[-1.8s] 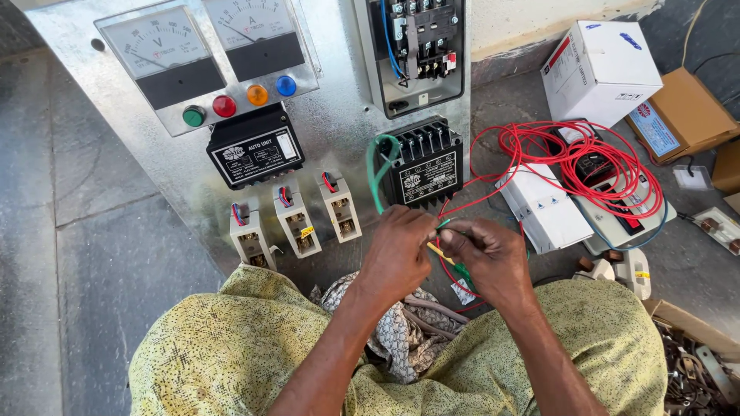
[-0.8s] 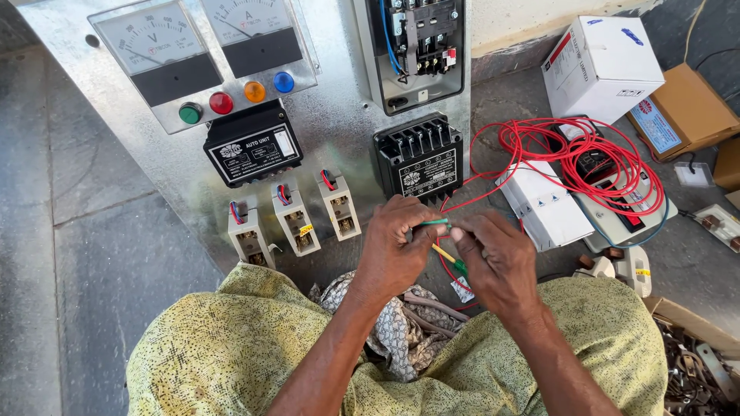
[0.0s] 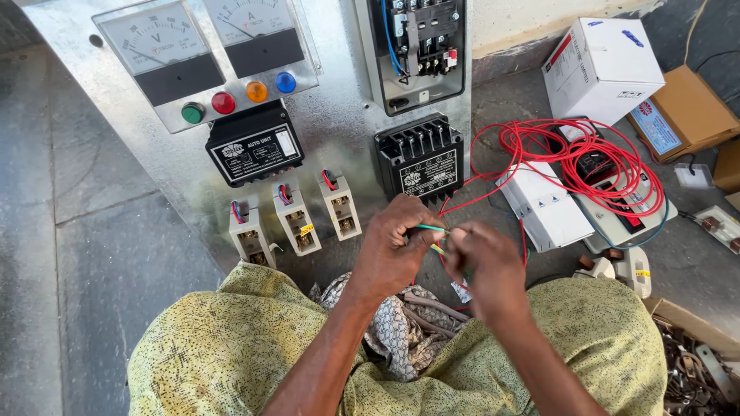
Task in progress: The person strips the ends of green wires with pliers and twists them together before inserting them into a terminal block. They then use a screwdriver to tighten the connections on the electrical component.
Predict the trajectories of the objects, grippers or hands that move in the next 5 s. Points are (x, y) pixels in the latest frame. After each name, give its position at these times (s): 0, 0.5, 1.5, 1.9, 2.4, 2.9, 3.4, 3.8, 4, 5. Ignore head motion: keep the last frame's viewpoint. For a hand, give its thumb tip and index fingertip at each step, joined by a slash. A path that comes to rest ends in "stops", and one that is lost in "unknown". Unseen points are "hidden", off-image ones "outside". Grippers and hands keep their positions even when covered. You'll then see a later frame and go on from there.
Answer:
green wires: (428, 228) (426, 226) (426, 227) (424, 226) (420, 224) (421, 226) (436, 233) (436, 236) (435, 237) (437, 246)
left hand: (442, 236)/(442, 229) (442, 235)/(439, 230) (441, 238)/(441, 232) (442, 237)/(440, 231) (438, 234)/(436, 231) (437, 234)/(433, 230) (431, 239)/(426, 240) (420, 246)/(427, 241) (421, 244)/(420, 243) (414, 254)/(432, 251)
right hand: (448, 240)/(451, 232) (455, 241)/(463, 229) (456, 238)/(446, 241) (455, 235)/(459, 233) (449, 248)/(457, 242) (482, 229)/(467, 243) (453, 236)/(458, 231) (463, 234)/(458, 236) (445, 247)/(455, 233) (451, 241)/(449, 256)

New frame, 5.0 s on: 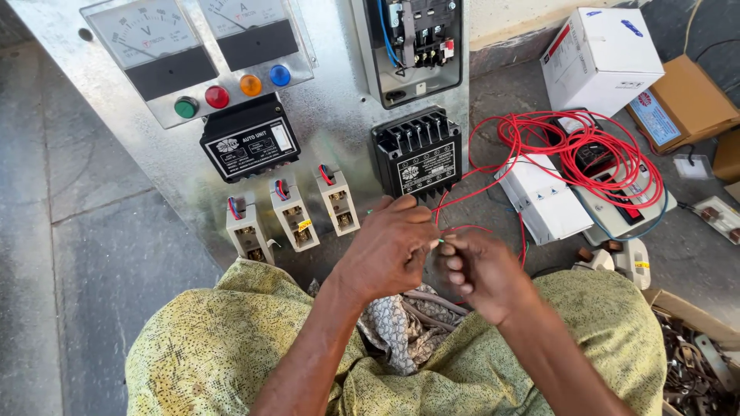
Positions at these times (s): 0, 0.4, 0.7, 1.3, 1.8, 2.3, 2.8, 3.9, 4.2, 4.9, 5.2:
left hand: (417, 249)/(434, 245) (426, 242)/(423, 243) (426, 248)/(426, 249) (428, 247)/(417, 251) (430, 246)/(425, 244) (435, 246)/(418, 248) (436, 248)/(427, 252) (438, 246)/(426, 252) (430, 242)/(433, 240) (437, 243)/(435, 241) (440, 244)/(435, 240)
right hand: (454, 236)/(452, 251) (453, 252)/(457, 235) (462, 233)/(455, 249) (448, 246)/(452, 245) (456, 252)/(453, 240) (463, 243)/(459, 239) (459, 241)/(454, 255) (455, 249)/(458, 238) (452, 241)/(447, 246) (453, 253)/(449, 235) (451, 249)/(450, 237)

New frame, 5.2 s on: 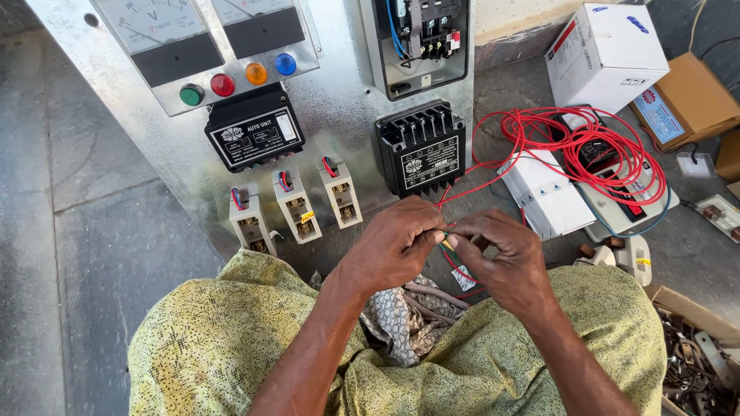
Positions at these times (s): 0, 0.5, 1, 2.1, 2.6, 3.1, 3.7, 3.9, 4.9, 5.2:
green wires: (445, 235) (441, 234) (426, 215) (430, 219) (428, 216) (412, 206) (411, 145) (427, 137) (388, 173) (388, 174)
green-handled screwdriver with yellow shaft: (452, 251) (452, 251) (452, 251) (452, 251) (452, 251) (461, 249) (527, 184) (551, 139) (548, 121) (553, 106)
left hand: (440, 237)/(435, 234) (442, 229)/(439, 230) (434, 221)/(433, 223) (440, 222)/(437, 225) (438, 220)/(436, 220) (410, 209)/(417, 202) (400, 151)/(408, 144) (425, 137)/(428, 129) (455, 152)/(464, 125) (460, 145)/(460, 125)
right hand: (452, 243)/(450, 231) (449, 255)/(443, 243) (465, 236)/(452, 229) (453, 237)/(455, 227) (481, 227)/(463, 222) (461, 258)/(463, 247) (486, 221)/(492, 208) (491, 191)/(494, 169) (504, 163)/(489, 163) (495, 161)/(496, 156)

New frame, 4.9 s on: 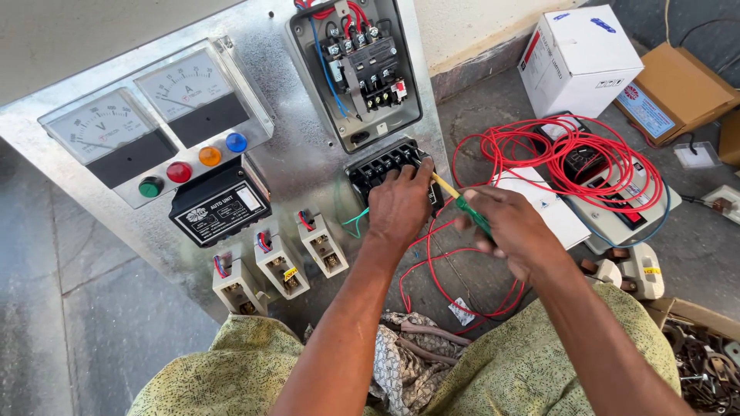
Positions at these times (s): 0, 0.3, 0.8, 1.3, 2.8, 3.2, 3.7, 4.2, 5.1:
green wires: (357, 220) (357, 221) (358, 229) (363, 233) (369, 222) (368, 222) (371, 226) (363, 236) (360, 232)
green-handled screwdriver with yellow shaft: (459, 199) (454, 192) (440, 187) (457, 196) (446, 192) (451, 196) (458, 195) (445, 215) (443, 213)
left hand: (421, 188)/(426, 160) (425, 181)/(422, 161) (422, 183)/(418, 159) (425, 179)/(420, 159) (440, 190)/(439, 174) (440, 189)/(437, 170) (434, 196)/(439, 166) (422, 215)/(430, 185) (417, 214)/(428, 183)
right hand: (468, 197)/(457, 195) (456, 199)/(461, 189) (451, 210)/(457, 190) (458, 214)/(476, 207) (465, 207)/(482, 181) (470, 213)/(487, 192) (477, 223)/(478, 195) (455, 231)/(470, 220) (452, 225)/(467, 228)

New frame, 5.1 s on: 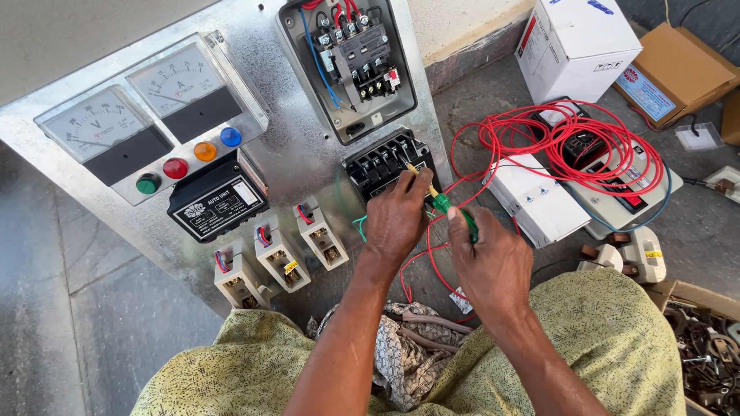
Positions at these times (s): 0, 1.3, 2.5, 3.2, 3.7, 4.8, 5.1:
green wires: (361, 223) (364, 213) (365, 212) (377, 180) (371, 263) (398, 199) (387, 189)
green-handled screwdriver with yellow shaft: (439, 200) (444, 186) (445, 183) (450, 187) (478, 232) (462, 213) (456, 242)
left hand: (417, 204)/(428, 173) (432, 184)/(430, 163) (434, 186)/(434, 163) (364, 186)/(374, 180) (382, 191)/(386, 195) (395, 207)/(395, 204) (386, 192)/(382, 192)
right hand: (451, 213)/(467, 216) (457, 208)/(478, 182) (459, 206)/(475, 170) (460, 201)/(469, 188) (498, 195)/(499, 192) (431, 199)/(430, 193) (458, 196)/(451, 181)

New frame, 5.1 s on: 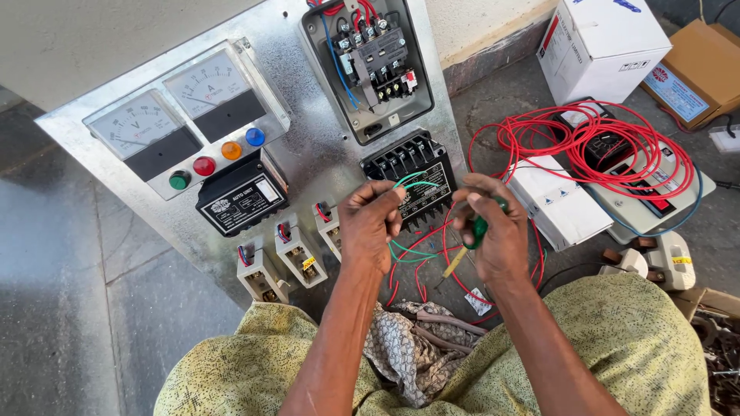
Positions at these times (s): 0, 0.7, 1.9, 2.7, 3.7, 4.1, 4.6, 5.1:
green wires: (402, 187) (403, 143) (417, 136) (421, 137) stops
green-handled screwdriver with yellow shaft: (471, 242) (477, 207) (455, 143) (455, 144) (515, 180) (486, 243) (496, 240) (508, 211)
left hand: (402, 190)/(398, 190) (404, 143)/(402, 134) (416, 141)/(415, 127) (415, 145)/(412, 126) (416, 140)/(414, 128) (416, 141)/(418, 127) stops
right hand: (474, 196)/(467, 180) (454, 194)/(452, 173) (447, 161)/(430, 131) (446, 163)/(433, 131) (568, 158)/(557, 165) (522, 212)/(508, 216) (509, 241)/(504, 232) (530, 239)/(526, 214)

